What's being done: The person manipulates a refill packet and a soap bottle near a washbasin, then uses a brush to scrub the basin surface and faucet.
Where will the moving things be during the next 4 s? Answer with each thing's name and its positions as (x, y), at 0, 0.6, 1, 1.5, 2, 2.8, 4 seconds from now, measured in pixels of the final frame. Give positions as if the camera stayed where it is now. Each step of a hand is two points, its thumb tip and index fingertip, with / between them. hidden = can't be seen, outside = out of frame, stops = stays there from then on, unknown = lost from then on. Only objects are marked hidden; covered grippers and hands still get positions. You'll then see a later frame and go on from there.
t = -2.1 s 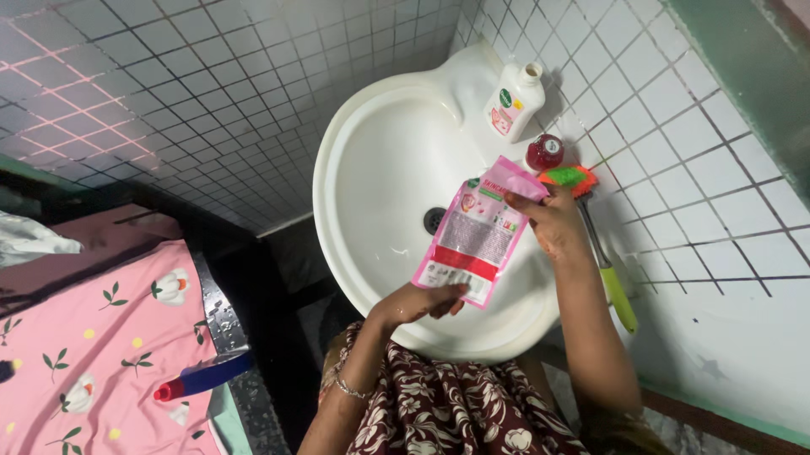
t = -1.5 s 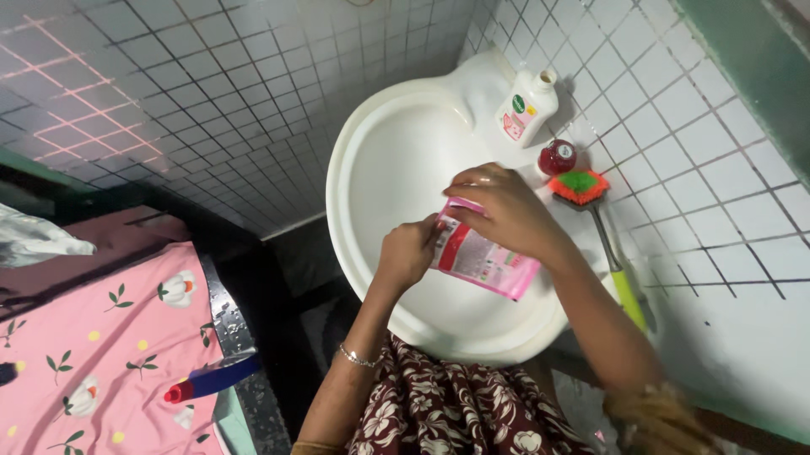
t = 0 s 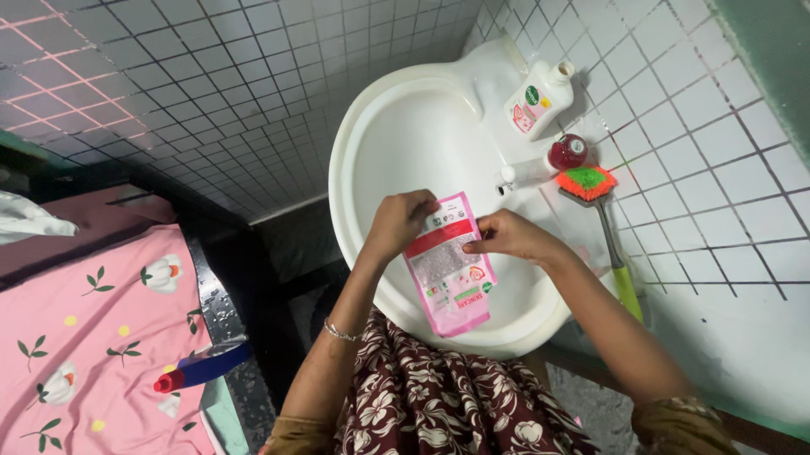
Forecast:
pink soap refill packet: (448, 265) (436, 264) (432, 264) (458, 225) (452, 209) (482, 203) (505, 224)
left hand: (433, 208)/(433, 209) (442, 197)/(445, 197) (433, 166)/(433, 171) (461, 183)/(457, 188) (453, 171)/(448, 172) (502, 171)/(491, 164) (511, 190)/(511, 184)
right hand: (465, 252)/(456, 242) (443, 231)/(436, 212) (447, 255)/(443, 246) (474, 199)/(466, 190) (458, 219)/(452, 213) (547, 143)/(535, 133) (523, 175)/(539, 177)

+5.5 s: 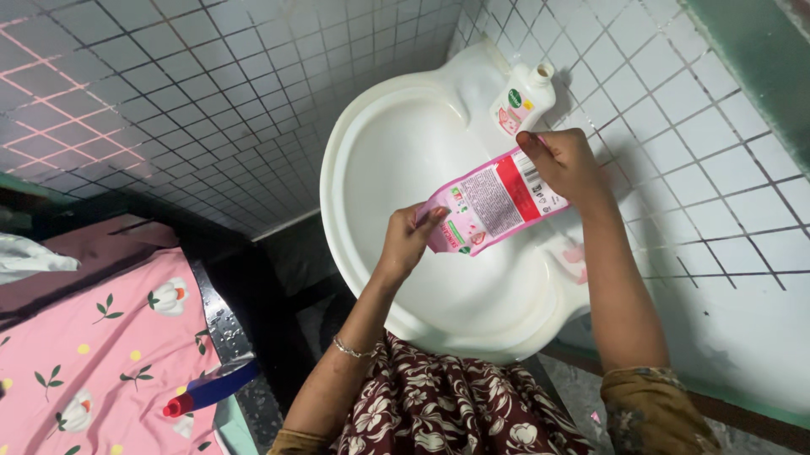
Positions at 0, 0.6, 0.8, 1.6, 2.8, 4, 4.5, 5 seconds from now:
pink soap refill packet: (491, 201) (479, 164) (480, 162) (494, 162) (620, 3) (614, 15) (612, 3) (609, 2)
left hand: (444, 210)/(448, 220) (432, 191)/(432, 200) (432, 191)/(434, 200) (440, 168)/(446, 176) (541, 45)/(541, 27) (547, 41)/(550, 34) (545, 53)/(549, 37) (552, 54)/(554, 33)
right hand: (522, 140)/(543, 166) (508, 168)/(507, 142) (499, 160)/(513, 133) (485, 186)/(495, 164) (586, 39)/(584, 52) (567, 46)/(570, 55) (567, 47)/(566, 50) (568, 53)/(566, 51)

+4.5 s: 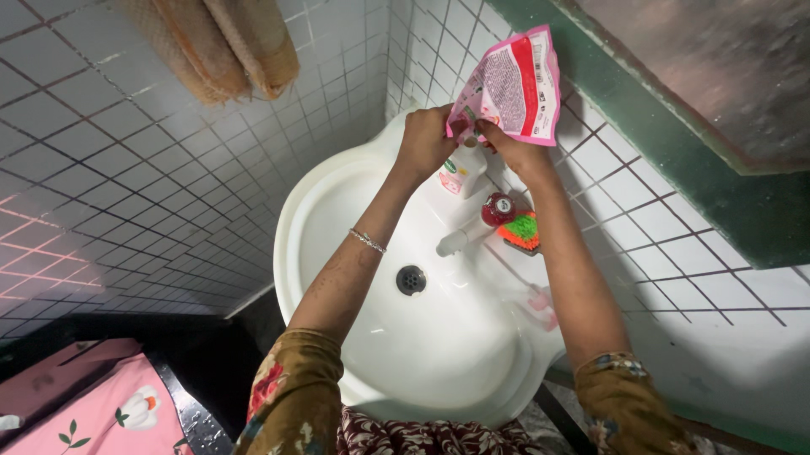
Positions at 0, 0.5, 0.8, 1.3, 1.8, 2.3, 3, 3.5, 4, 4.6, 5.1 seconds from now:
pink soap refill packet: (509, 88) (505, 89) (503, 88) (488, 94) (514, 87) (444, 49) (406, 78) (425, 152) (417, 208) (423, 246) (398, 245)
left hand: (461, 134)/(462, 121) (468, 135)/(465, 119) (469, 141)/(464, 113) (468, 135)/(464, 111) (467, 120)/(462, 107) (434, 111)/(431, 105) (417, 145)/(413, 134) (417, 213)/(418, 205) (405, 148)/(402, 135) (453, 170)/(444, 171) (416, 169)/(405, 171)
right hand: (482, 125)/(483, 126) (484, 131)/(482, 129) (475, 130)/(474, 133) (485, 132)/(485, 132) (478, 131)/(481, 120) (476, 140)/(471, 132) (483, 155)/(470, 154) (477, 147)/(459, 145) (438, 180)/(439, 188) (465, 195)/(474, 198) (440, 240)/(444, 236)

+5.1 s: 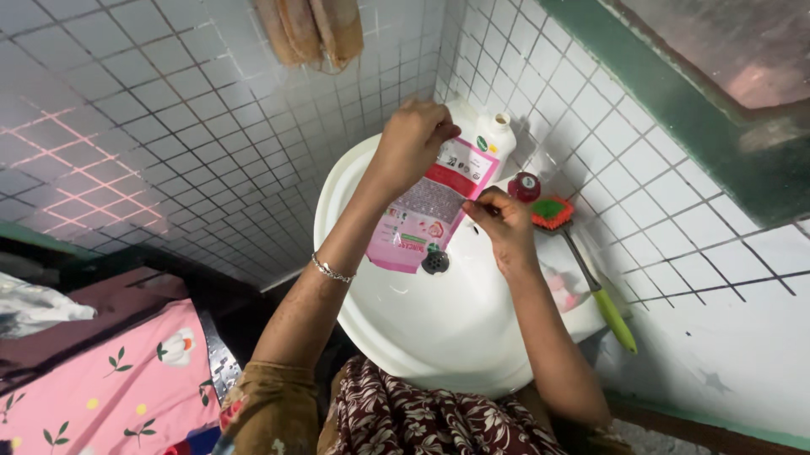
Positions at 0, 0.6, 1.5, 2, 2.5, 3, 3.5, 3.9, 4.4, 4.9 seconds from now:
pink soap refill packet: (429, 202) (439, 240) (448, 234) (453, 219) (441, 209) (417, 240) (401, 243) (425, 264) (428, 258) (436, 230)
left hand: (456, 129)/(445, 130) (478, 162)/(461, 166) (488, 152)/(468, 172) (493, 124)/(472, 150) (433, 155)/(433, 156) (420, 180)/(425, 182) (396, 198)/(397, 202) (422, 218)/(420, 218) (435, 230)/(422, 238) (423, 257)/(411, 268)
right hand: (469, 205)/(473, 203) (467, 207)/(462, 199) (474, 206)/(470, 190) (451, 231)/(449, 226) (452, 236)/(450, 226) (427, 200)/(439, 210) (404, 201)/(412, 205) (399, 170)/(422, 199) (399, 172)/(431, 200) (410, 142)/(443, 174)

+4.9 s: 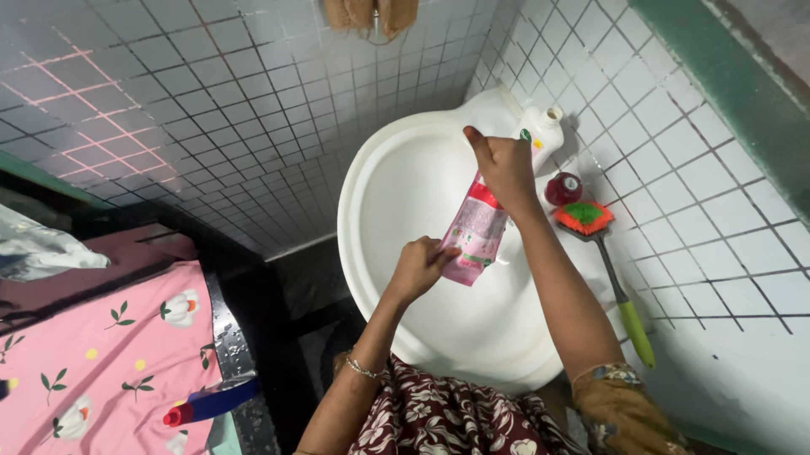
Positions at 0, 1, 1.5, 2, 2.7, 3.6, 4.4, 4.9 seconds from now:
pink soap refill packet: (477, 225) (502, 210) (518, 192) (550, 160) (573, 133) (640, 67) (635, 66) (630, 66)
left hand: (458, 250)/(443, 259) (464, 221)/(466, 238) (466, 206)/(473, 212) (501, 191)/(509, 197) (524, 151)/(529, 143) (579, 89)/(557, 98) (561, 101)/(566, 92) (557, 108)/(561, 95)
right hand: (467, 131)/(494, 169) (446, 180)/(478, 201) (603, 145)/(630, 122) (566, 173)/(564, 151) (540, 162)/(553, 147) (595, 96)/(600, 87) (585, 102)/(582, 98) (587, 107)/(585, 99)

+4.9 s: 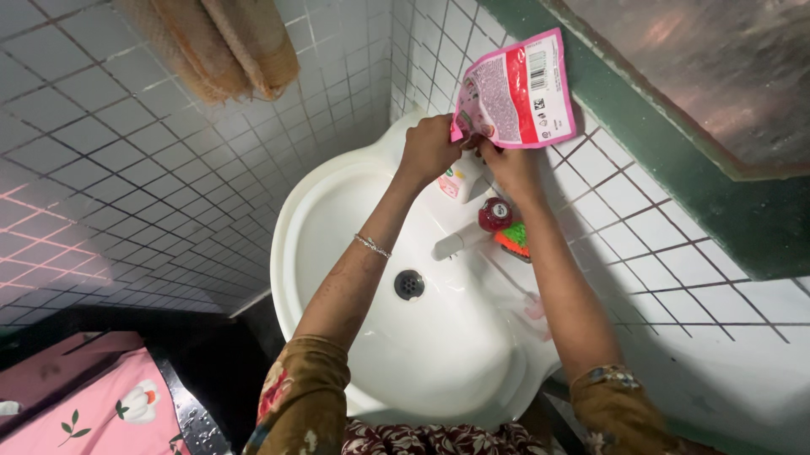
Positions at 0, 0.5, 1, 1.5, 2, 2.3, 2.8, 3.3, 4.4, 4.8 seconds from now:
pink soap refill packet: (513, 96) (512, 99) (512, 131) (412, 250) (397, 285) (382, 294) (395, 291) (400, 275) (419, 255) (418, 274)
left hand: (456, 147)/(458, 133) (464, 139)/(456, 135) (465, 157)/(458, 130) (404, 225)/(406, 234) (394, 220)/(384, 229) (396, 220)/(381, 223) (442, 206)/(404, 242) (436, 190)/(401, 224) (405, 207)/(412, 212) (410, 241)/(413, 239)
right hand: (484, 140)/(481, 133) (476, 141)/(483, 130) (479, 177)/(481, 157) (445, 192)/(440, 192) (412, 224)/(415, 236) (408, 257)/(407, 256) (412, 263)/(413, 258) (422, 277)/(415, 270) (431, 286)/(429, 261) (408, 210)/(419, 213)

